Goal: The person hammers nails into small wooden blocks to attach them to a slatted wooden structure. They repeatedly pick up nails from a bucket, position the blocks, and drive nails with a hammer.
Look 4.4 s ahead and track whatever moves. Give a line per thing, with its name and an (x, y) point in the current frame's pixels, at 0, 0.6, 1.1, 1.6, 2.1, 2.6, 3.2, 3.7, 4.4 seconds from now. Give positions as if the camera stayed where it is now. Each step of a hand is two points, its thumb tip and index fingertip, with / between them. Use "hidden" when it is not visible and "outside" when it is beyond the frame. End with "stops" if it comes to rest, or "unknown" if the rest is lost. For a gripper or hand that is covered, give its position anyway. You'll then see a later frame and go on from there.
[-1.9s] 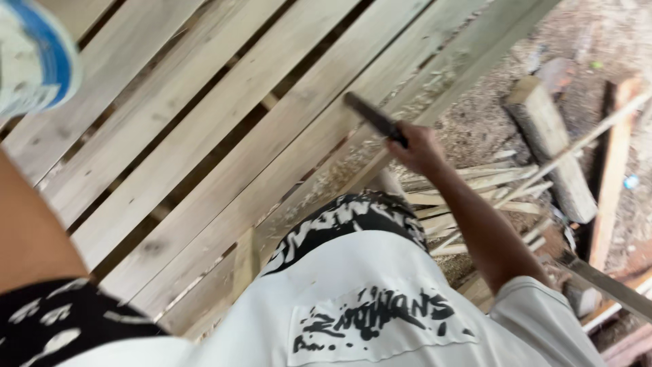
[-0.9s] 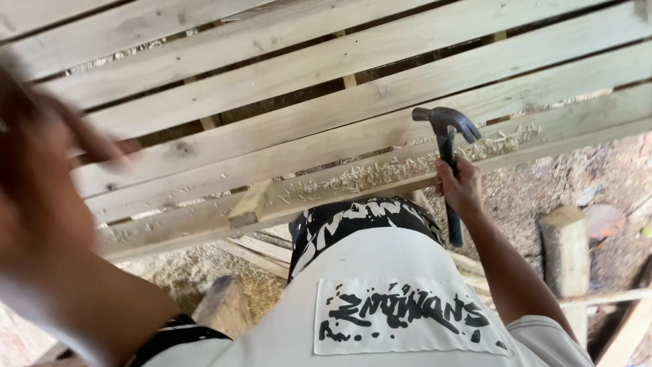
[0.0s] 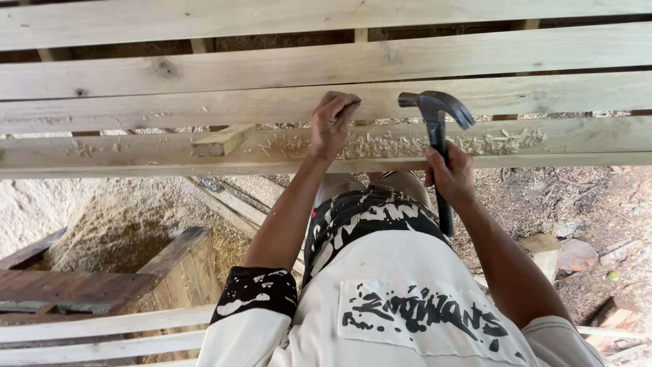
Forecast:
black claw hammer: (436, 133) (437, 134) (433, 135) (439, 135) (401, 132) (384, 118) (388, 118) (386, 110) (420, 145)
left hand: (354, 105)/(356, 101) (357, 104)/(357, 99) (355, 105)/(359, 101) (348, 103)/(354, 100) (359, 104)/(364, 97) (355, 104)/(360, 95) (353, 98)/(357, 95) (332, 99)/(332, 83) (335, 105)/(335, 93)
right hand: (429, 150)/(428, 159) (430, 150)/(429, 162) (427, 156)/(429, 161) (426, 153)/(426, 157) (403, 154)/(417, 154) (392, 147)/(408, 145) (394, 146)/(402, 142) (395, 140)/(407, 139) (399, 155)/(406, 142)

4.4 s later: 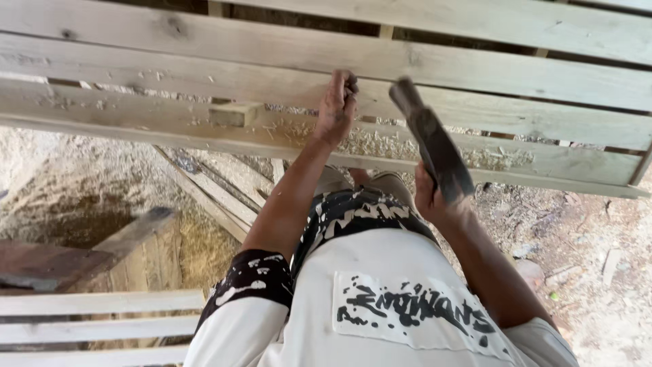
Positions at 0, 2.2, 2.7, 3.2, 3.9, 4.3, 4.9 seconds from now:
black claw hammer: (436, 148) (457, 142) (456, 145) (422, 219) (263, 205) (233, 194) (209, 141)
right hand: (415, 155)/(422, 144) (441, 148)/(435, 155) (439, 157)/(433, 166) (432, 171)/(427, 184) (267, 220)/(272, 215) (220, 210)/(231, 216) (191, 164)/(198, 156)

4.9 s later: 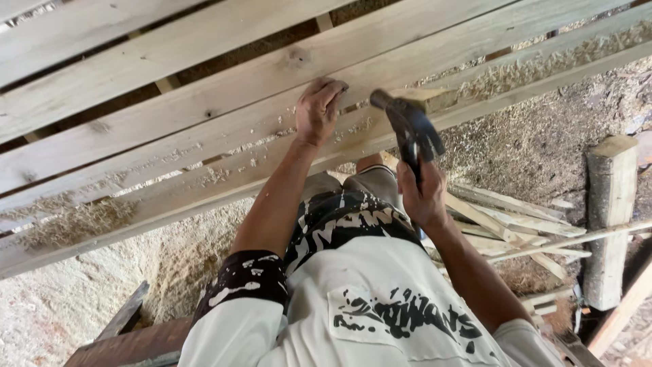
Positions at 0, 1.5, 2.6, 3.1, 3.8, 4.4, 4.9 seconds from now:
black claw hammer: (410, 138) (384, 113) (446, 185) (511, 112) (498, 93) (482, 77) (478, 73)
left hand: (340, 92)/(343, 87) (339, 94)/(343, 92) (315, 94)/(320, 82) (384, 130)/(389, 122) (338, 79)/(340, 68) outside outside
right hand: (403, 166)/(402, 158) (385, 147)/(394, 125) (417, 193)/(422, 200) (490, 126)/(487, 137) (481, 95)/(481, 98) (466, 100)/(472, 108) (473, 92)/(484, 95)

